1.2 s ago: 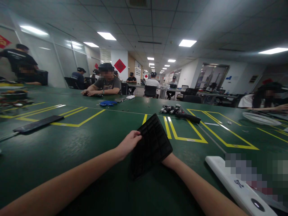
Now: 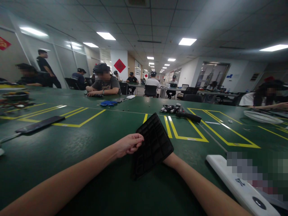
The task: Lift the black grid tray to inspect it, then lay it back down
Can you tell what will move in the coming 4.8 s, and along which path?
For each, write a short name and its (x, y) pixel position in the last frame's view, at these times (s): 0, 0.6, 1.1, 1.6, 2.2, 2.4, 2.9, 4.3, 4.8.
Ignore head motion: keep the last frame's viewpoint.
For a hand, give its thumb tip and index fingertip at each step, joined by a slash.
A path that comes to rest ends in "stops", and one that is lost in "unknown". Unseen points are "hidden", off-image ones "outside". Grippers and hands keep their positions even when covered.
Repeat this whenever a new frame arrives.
black grid tray: (152, 145) (151, 145) (151, 145) (152, 145) (123, 117) (98, 122) (93, 124) hidden (100, 124)
small black plastic part with white label: hidden hidden hidden hidden (170, 129) (180, 133) (187, 137) (180, 133) (180, 133)
left hand: (144, 140)/(142, 141) (144, 139)/(141, 144) (143, 141)/(143, 143) (143, 147)/(143, 138) (120, 120)/(115, 122) (104, 121)/(95, 126) (120, 123)/(125, 120) unknown
right hand: (152, 144)/(150, 136) (153, 144)/(150, 134) (152, 145)/(151, 135) (152, 144)/(151, 135) (169, 132)/(169, 126) (181, 134)/(182, 131) (164, 134)/(167, 126) (181, 135)/(183, 133) (180, 135)/(183, 133)

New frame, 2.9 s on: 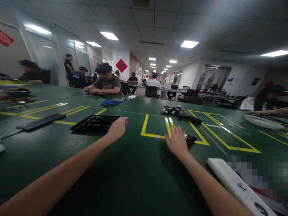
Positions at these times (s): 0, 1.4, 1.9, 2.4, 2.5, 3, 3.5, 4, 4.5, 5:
black grid tray: (96, 124) hidden (102, 123) (125, 120) (130, 119) (153, 144) (155, 145) stops
small black plastic part with white label: (190, 139) (183, 135) (182, 135) (176, 133) (167, 133) hidden hidden hidden hidden hidden
right hand: (167, 136)/(170, 128) (183, 138)/(185, 135) (182, 138)/(185, 135) (176, 136)/(177, 130) (167, 137)/(167, 129) (156, 147)/(153, 139) (155, 146)/(154, 136) stops

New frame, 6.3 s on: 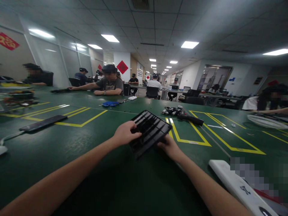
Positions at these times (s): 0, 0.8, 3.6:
black grid tray: (149, 132) (96, 126) (99, 126)
left hand: (139, 134)/(134, 131) (108, 119)/(109, 119) (108, 125)/(98, 128)

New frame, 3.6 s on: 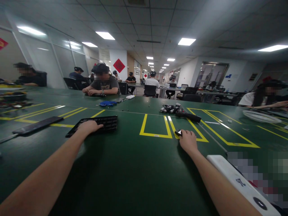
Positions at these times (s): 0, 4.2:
black grid tray: (95, 125) (156, 146)
left hand: (105, 124)/(95, 127) (143, 140)/(143, 139)
right hand: (181, 135)/(181, 131) (156, 149)/(152, 137)

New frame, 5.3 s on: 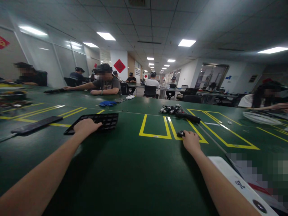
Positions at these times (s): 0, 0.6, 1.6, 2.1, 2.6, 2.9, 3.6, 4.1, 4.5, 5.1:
black grid tray: hidden (91, 126) (91, 126) (93, 125) (101, 123) (150, 128) (153, 147) stops
small black plastic part with white label: (182, 134) (187, 137) (183, 135) (183, 135) (182, 133) (160, 139) hidden hidden hidden hidden
right hand: (184, 136)/(184, 132) (150, 148)/(150, 139) (182, 137)/(184, 135) (183, 137)/(185, 135) (182, 135)/(182, 130) (155, 143)/(153, 132) (154, 147)/(151, 137) (153, 148)/(150, 141) (152, 146)/(150, 137) (153, 148)/(152, 135)

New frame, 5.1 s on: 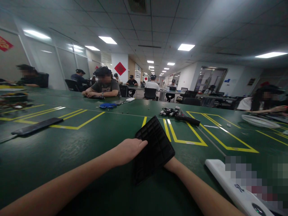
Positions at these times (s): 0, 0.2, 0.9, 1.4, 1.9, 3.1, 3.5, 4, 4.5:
black grid tray: (153, 150) (152, 150) (152, 149) (153, 149) (102, 125) (99, 128) (99, 128) hidden hidden
left hand: (141, 151)/(146, 147) (142, 146)/(144, 146) (138, 136)/(138, 135) (145, 150)/(142, 143) (108, 126)/(98, 129) (150, 164)/(154, 156) (132, 137)/(131, 138) unknown
right hand: (153, 150)/(152, 138) (152, 149)/(150, 138) (152, 146)/(148, 137) (151, 151)/(149, 142) (179, 139)/(179, 134) (175, 139)/(177, 132) (177, 139)/(179, 136) (178, 140)/(179, 136) (175, 138)/(176, 133)

